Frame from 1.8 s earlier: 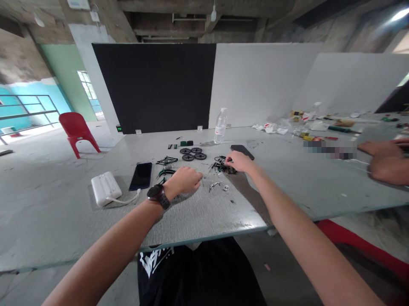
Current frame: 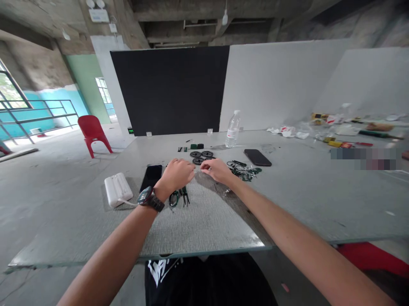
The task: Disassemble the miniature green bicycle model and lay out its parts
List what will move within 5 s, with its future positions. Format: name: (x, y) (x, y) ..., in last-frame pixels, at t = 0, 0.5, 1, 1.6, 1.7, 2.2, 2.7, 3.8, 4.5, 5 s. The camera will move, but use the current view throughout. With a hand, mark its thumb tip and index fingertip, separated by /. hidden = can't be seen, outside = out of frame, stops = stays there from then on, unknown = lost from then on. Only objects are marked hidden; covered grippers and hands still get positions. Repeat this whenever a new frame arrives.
left hand: (192, 170)/(192, 171) (193, 178)/(198, 177) (194, 181)/(202, 181) (194, 184)/(196, 190) stops

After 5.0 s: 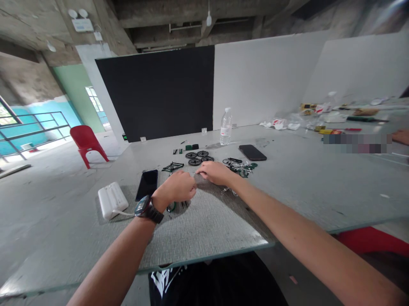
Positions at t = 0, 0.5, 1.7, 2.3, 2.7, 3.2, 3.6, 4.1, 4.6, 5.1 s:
right hand: (202, 173)/(197, 174) (202, 173)/(196, 174) (202, 174)/(196, 174) (202, 174)/(197, 175) (211, 164)/(207, 165) (234, 157)/(233, 161) (224, 164)/(222, 165) (220, 165)/(219, 167) (222, 167)/(220, 167) (221, 171)/(220, 168)

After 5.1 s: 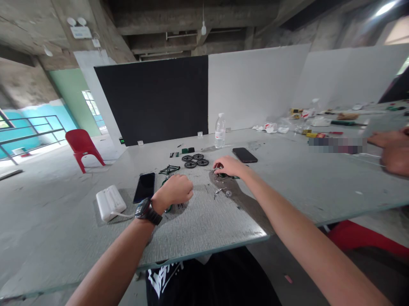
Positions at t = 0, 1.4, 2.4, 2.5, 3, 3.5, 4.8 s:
small thin metal rod: hidden hidden hidden hidden (229, 173) (212, 169) (190, 177)
right hand: (215, 173)/(214, 170) (224, 172)/(225, 172) (229, 172)/(230, 169) (230, 173)/(230, 171) (230, 175)/(231, 175) (212, 170)/(214, 170) (193, 177)/(189, 178)

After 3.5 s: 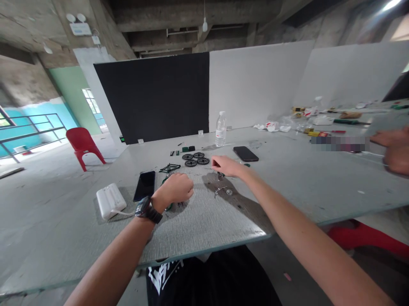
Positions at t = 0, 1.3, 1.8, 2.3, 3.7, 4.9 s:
small thin metal rod: (212, 167) (190, 176) (194, 181) (193, 179) (190, 178) (189, 176)
left hand: (189, 188)/(185, 192) (189, 188)/(185, 191) (188, 187)/(184, 192) (186, 182)/(186, 184) (186, 181)/(185, 181) (185, 180)/(186, 178)
right hand: (213, 168)/(214, 168) (194, 176)/(189, 177) (199, 180)/(196, 182) (197, 180)/(196, 182) (197, 179)/(192, 178) (196, 177)/(190, 175)

